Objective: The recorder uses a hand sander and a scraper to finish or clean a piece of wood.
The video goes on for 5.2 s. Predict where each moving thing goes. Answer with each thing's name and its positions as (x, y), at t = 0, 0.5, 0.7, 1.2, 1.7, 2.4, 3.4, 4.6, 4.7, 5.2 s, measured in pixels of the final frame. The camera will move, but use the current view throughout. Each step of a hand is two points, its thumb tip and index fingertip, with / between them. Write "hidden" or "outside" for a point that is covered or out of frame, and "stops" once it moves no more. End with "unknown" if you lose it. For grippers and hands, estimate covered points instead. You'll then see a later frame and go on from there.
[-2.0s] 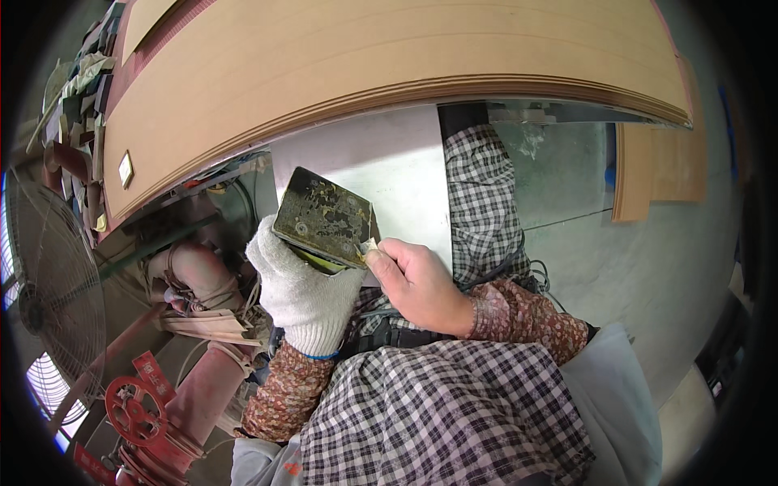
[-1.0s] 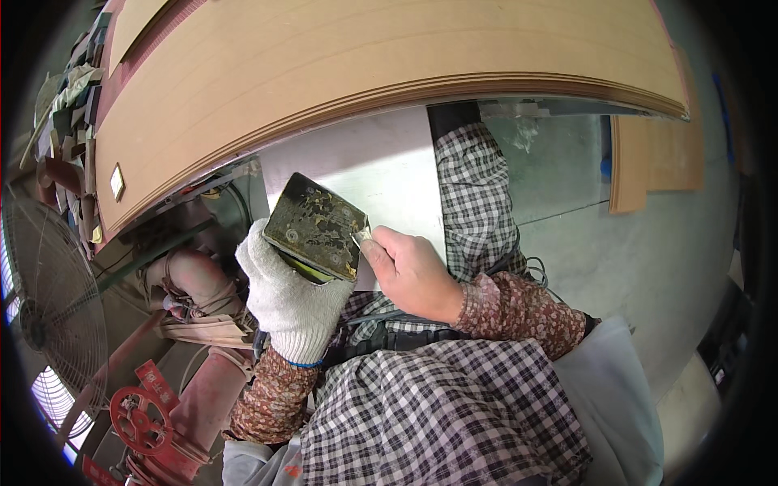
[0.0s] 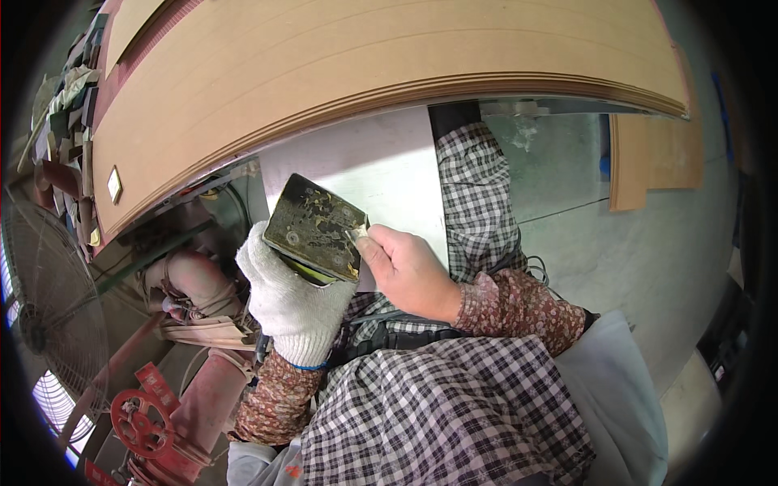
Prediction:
small metal scraper blade: (357, 232) (358, 237) (359, 229) (358, 229) (360, 232) (360, 237) (362, 235) (351, 245) (351, 243) (359, 250)
right hand: (362, 239)/(377, 255) (360, 243)/(373, 254) (361, 242)/(370, 253) (360, 237)/(374, 249) (362, 240)/(375, 256) (362, 247)/(376, 258) (362, 250)/(373, 263) (352, 253)/(368, 270) (354, 248)/(367, 273) (357, 260)/(374, 277)

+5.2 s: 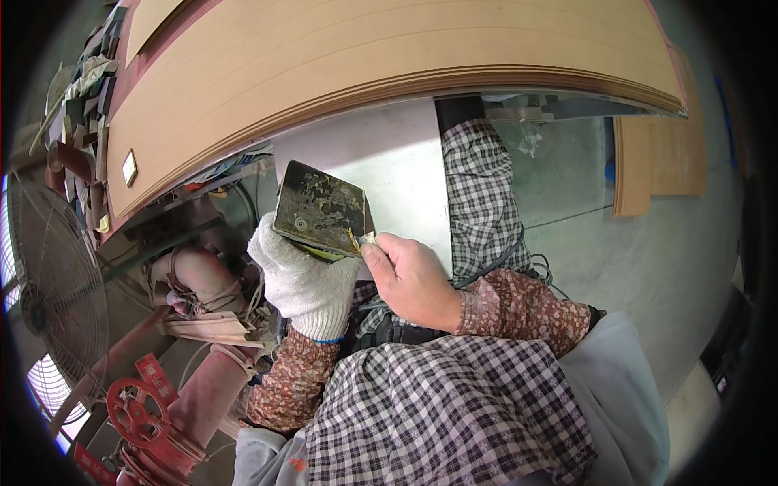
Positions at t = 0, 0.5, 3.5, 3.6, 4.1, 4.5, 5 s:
green and black hand sander: (321, 213) (322, 213) (327, 241) stops
small metal scraper blade: (366, 239) (366, 241) (376, 262) (376, 259) (384, 246) (385, 245) (374, 253)
left hand: (349, 240)/(279, 211) (349, 242)/(281, 214) (336, 280)/(287, 214) stops
right hand: (363, 248)/(380, 267) (363, 246)/(376, 277) (394, 274)/(402, 275) (396, 270)/(401, 272) (388, 259)/(406, 265) (389, 260)/(405, 265) (378, 270)/(393, 273)

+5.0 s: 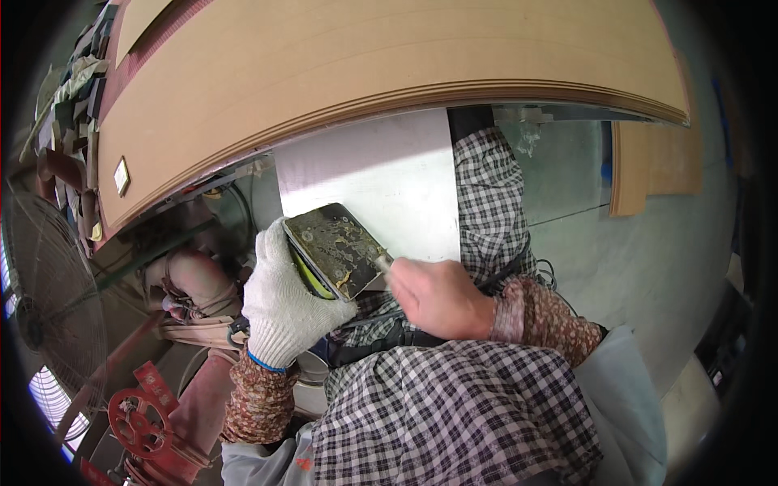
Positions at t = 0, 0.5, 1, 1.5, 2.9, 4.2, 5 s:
small metal scraper blade: (383, 262) (395, 254) (384, 259) (388, 249) stops
right hand: (387, 280)/(402, 282) (399, 266)/(411, 272) (389, 276)/(401, 284) (388, 267)/(403, 271) (400, 260)/(410, 266) (402, 263)/(411, 270) (406, 261)/(414, 269)

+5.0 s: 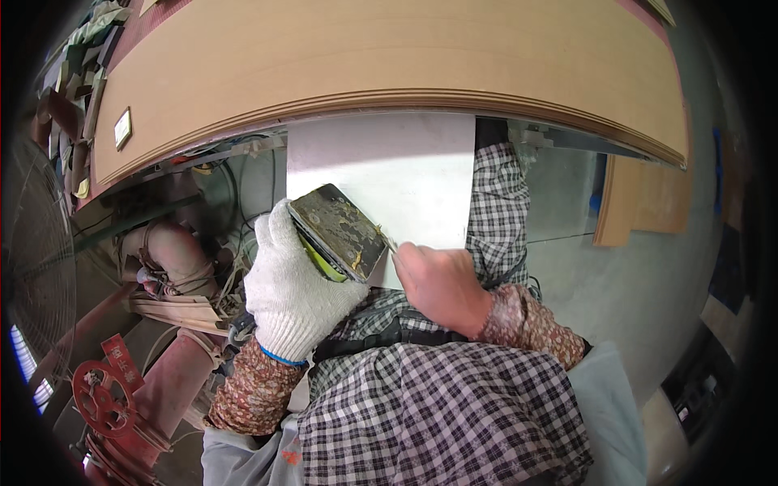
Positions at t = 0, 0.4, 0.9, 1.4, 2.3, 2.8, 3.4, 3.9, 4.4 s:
green and black hand sander: (337, 233) (336, 234) (336, 233) (332, 229) (361, 237) (355, 220) (357, 218) (358, 219) (366, 231)
small metal scraper blade: (391, 244) (393, 243) (392, 238) (388, 237) (431, 257) (404, 255) (393, 266) (396, 257) (404, 269)
left hand: (355, 270)/(291, 203) (357, 273)/(292, 205) (357, 269)/(289, 203) (349, 267)/(288, 198) (338, 270)/(351, 189) (382, 277)/(314, 178) (376, 265)/(310, 186) (379, 261)/(309, 187) (389, 266)/(325, 213)
right hand: (405, 259)/(412, 268) (408, 255)/(414, 267) (407, 253)/(412, 261) (401, 249)/(407, 255) (430, 271)/(449, 278) (410, 274)/(425, 282) (408, 284)/(417, 295) (402, 276)/(417, 284) (402, 289)/(420, 298)

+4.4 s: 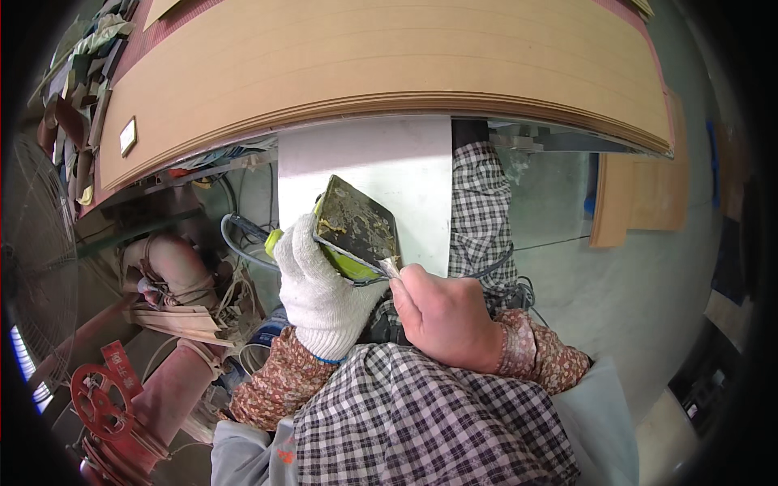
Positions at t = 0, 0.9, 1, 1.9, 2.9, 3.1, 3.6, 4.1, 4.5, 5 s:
small metal scraper blade: (390, 266) (404, 268) (403, 278) (395, 272) (397, 269) (395, 262) (394, 258) (390, 258) (382, 253) (385, 260)
left hand: (378, 266)/(314, 212) (383, 270)/(315, 222) (382, 272)/(317, 222) (377, 268)/(302, 216) (374, 272)/(304, 211) (374, 269)/(303, 210) (371, 267)/(303, 209) (365, 267)/(302, 200) (359, 263)/(305, 192) (362, 277)/(307, 202)
right hand: (389, 285)/(407, 294) (410, 290)/(422, 298) (409, 296)/(421, 305) (409, 279)/(416, 289) (412, 282)/(420, 291) (408, 278)/(416, 285) (408, 272)/(412, 278) (406, 277)/(413, 284) (395, 271)/(405, 278) (398, 273)/(407, 281)

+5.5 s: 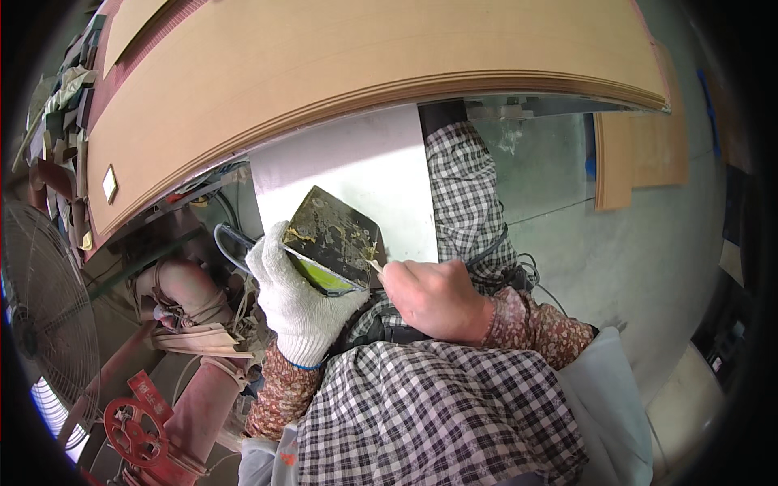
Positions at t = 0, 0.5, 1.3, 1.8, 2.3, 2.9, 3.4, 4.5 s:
small metal scraper blade: (376, 265) (378, 264) (386, 261) (382, 255) (380, 248) (381, 248) (380, 252) (378, 231)
right hand: (392, 280)/(400, 285) (393, 276)/(400, 283) (398, 275)/(407, 282) (391, 270)/(405, 277) (390, 261)/(399, 270) (389, 263)/(404, 268) (384, 262)/(402, 266) (384, 255)/(396, 259)

